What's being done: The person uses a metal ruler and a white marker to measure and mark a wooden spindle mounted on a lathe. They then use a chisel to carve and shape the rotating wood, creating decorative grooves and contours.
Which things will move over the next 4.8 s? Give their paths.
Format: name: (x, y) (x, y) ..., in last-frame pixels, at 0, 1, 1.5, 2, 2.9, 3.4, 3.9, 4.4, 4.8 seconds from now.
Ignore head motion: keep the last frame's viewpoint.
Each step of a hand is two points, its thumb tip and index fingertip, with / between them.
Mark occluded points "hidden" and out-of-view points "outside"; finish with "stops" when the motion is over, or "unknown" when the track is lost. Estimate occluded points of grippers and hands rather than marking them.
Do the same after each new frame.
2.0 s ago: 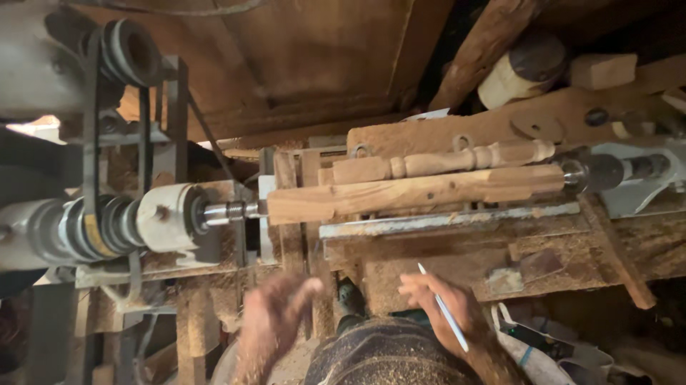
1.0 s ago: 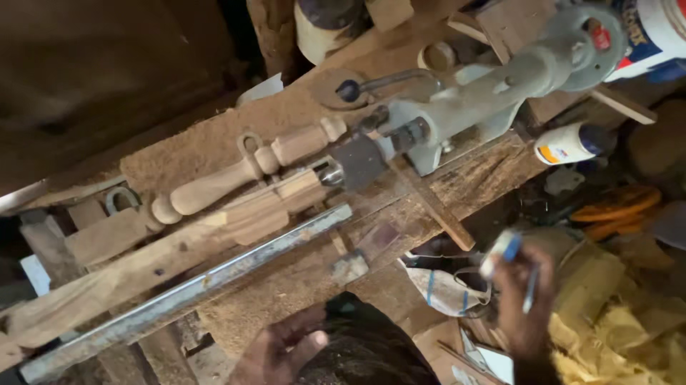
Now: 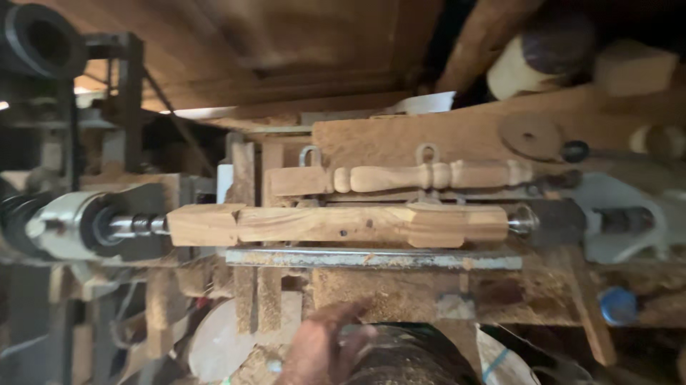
white marker pen: hidden outside (499, 289) (477, 266) (476, 257) (477, 256) stops
rough wooden spindle blank: (339, 226) (317, 236) (330, 212) (328, 212) (327, 214) (329, 217) (331, 217) (335, 210) (336, 213)
left hand: (371, 337)/(365, 299) (255, 295)/(249, 241) (404, 200)/(359, 196) (392, 212)/(352, 219) (390, 210)/(346, 227) (410, 223)/(361, 204) (410, 211)/(364, 206) (404, 204)/(359, 227) (403, 212)/(356, 211)
right hand: (664, 298)/(677, 298) outside/(323, 321) (499, 312)/(513, 277) (481, 289)/(486, 264) (479, 281)/(483, 255) (480, 277)/(484, 254) (483, 278)/(487, 255) stops

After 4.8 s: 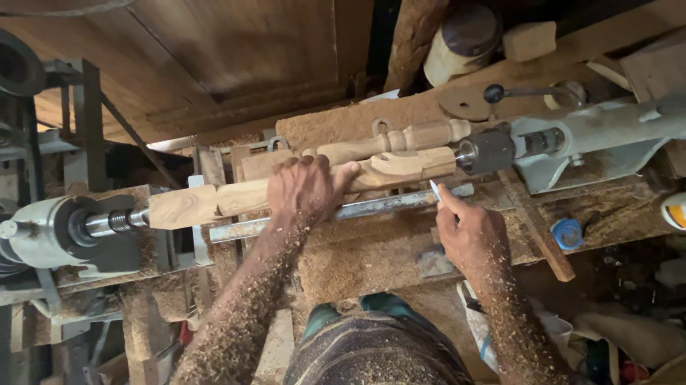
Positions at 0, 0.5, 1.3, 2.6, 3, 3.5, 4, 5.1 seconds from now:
white marker pen: (435, 190) (436, 191) (374, 203) (376, 201) (378, 200) (377, 201) (369, 205) (355, 203)
left hand: (363, 162)/(324, 177) (330, 150)/(303, 168) (220, 188)/(203, 187) (228, 192)/(202, 182) (227, 180)/(210, 194) (236, 196)/(200, 199) (228, 163)/(200, 191) (225, 160)/(204, 189)
right hand: (441, 206)/(442, 190) (441, 203)/(441, 186) (378, 220)/(379, 200) (380, 217)/(383, 201) (382, 216)/(386, 200) (380, 214)/(384, 198) (375, 223)/(379, 204) (358, 220)/(361, 202)

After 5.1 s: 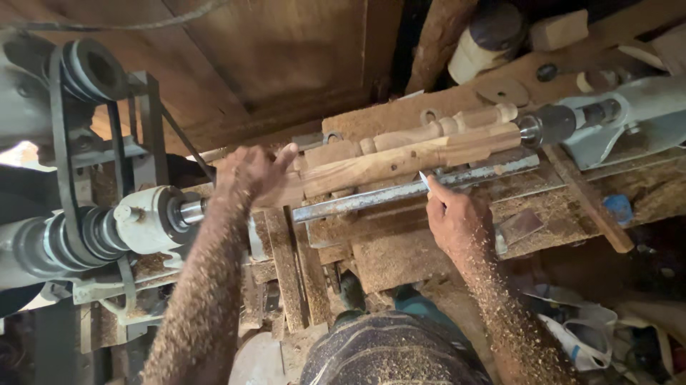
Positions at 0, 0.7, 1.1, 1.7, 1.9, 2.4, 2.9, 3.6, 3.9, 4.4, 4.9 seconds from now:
left hand: (298, 148)/(273, 180) (318, 175)/(277, 142) (311, 164)/(282, 193) (307, 177)/(264, 157) (303, 175)/(274, 180) (302, 177)/(273, 180) (300, 152)/(269, 190) (312, 180)/(279, 169) (299, 146)/(269, 183) (297, 144)/(272, 177) (295, 162)/(304, 144)

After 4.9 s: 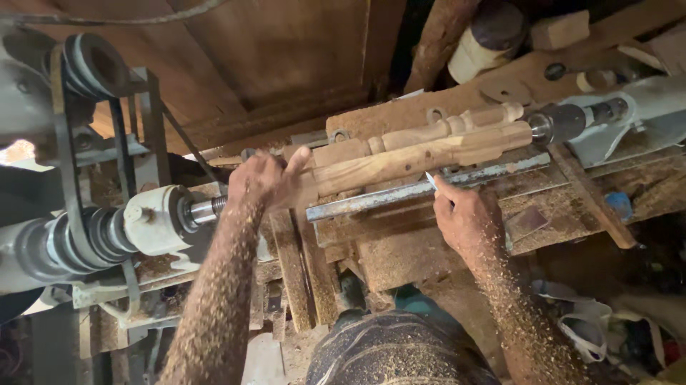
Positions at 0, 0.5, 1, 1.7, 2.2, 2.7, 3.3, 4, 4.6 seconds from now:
white marker pen: (431, 181) (369, 205) (359, 204) (358, 206) (360, 206) (368, 212) (370, 213) (362, 208) (358, 200)
rough wooden spindle blank: (382, 167) (392, 163) (393, 163) (393, 165) (396, 163) (397, 167) (378, 176) (393, 166) (391, 163)
left hand: (303, 161)/(310, 143) (308, 157)/(287, 170) (309, 161)/(288, 172) (302, 164)/(280, 172) (311, 169)/(291, 176) (314, 167)/(289, 176) (314, 169)/(290, 177) (313, 169)/(289, 177) (318, 174)/(290, 173)
right hand: (438, 193)/(438, 181) (382, 227)/(381, 201) (367, 220)/(364, 198) (369, 221)/(366, 202) (366, 219)/(366, 197) (375, 227)/(373, 204) (379, 227)/(376, 204) (370, 224)/(370, 201) (364, 217)/(365, 197)

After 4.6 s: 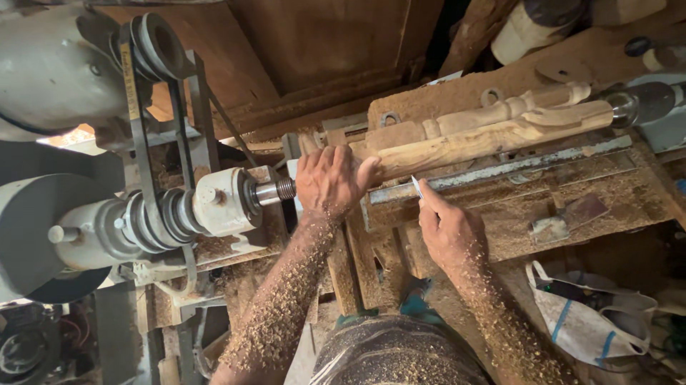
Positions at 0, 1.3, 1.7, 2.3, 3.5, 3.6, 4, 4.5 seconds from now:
left hand: (377, 159)/(348, 158) (390, 156)/(350, 161) (391, 144)/(346, 159) (383, 136)/(346, 162) (377, 152)/(348, 157) (378, 154)/(348, 159) (369, 123)/(345, 157) (361, 136)/(344, 148)

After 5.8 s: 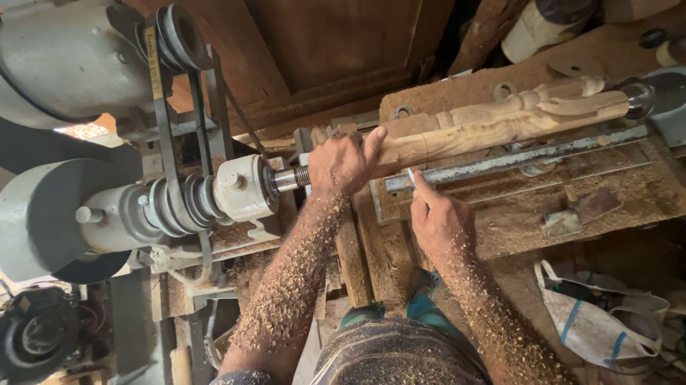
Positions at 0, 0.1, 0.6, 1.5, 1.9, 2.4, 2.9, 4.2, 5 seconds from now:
white marker pen: (412, 179) (411, 177) (411, 178) (413, 178) (412, 177) (413, 177) (554, 272) (622, 175) (622, 175)
rough wooden spindle blank: (467, 138) (467, 137) (467, 138) (469, 138) (469, 137) (464, 139) (448, 143) (469, 132) (465, 135)
left hand: (382, 132)/(356, 154) (384, 129)/(359, 144) (391, 117)/(356, 145) (406, 140)/(366, 162) (402, 125)/(362, 150) (400, 109)/(364, 147) (377, 126)/(349, 161) (547, 95)/(515, 110) (535, 106)/(508, 116)
right hand: (418, 193)/(416, 172) (418, 192)/(416, 172) (417, 193)/(414, 173) (419, 192)/(416, 173) (418, 190)/(416, 172) (413, 189)/(412, 171) (541, 253)/(541, 234) outside (677, 83)/(674, 72)

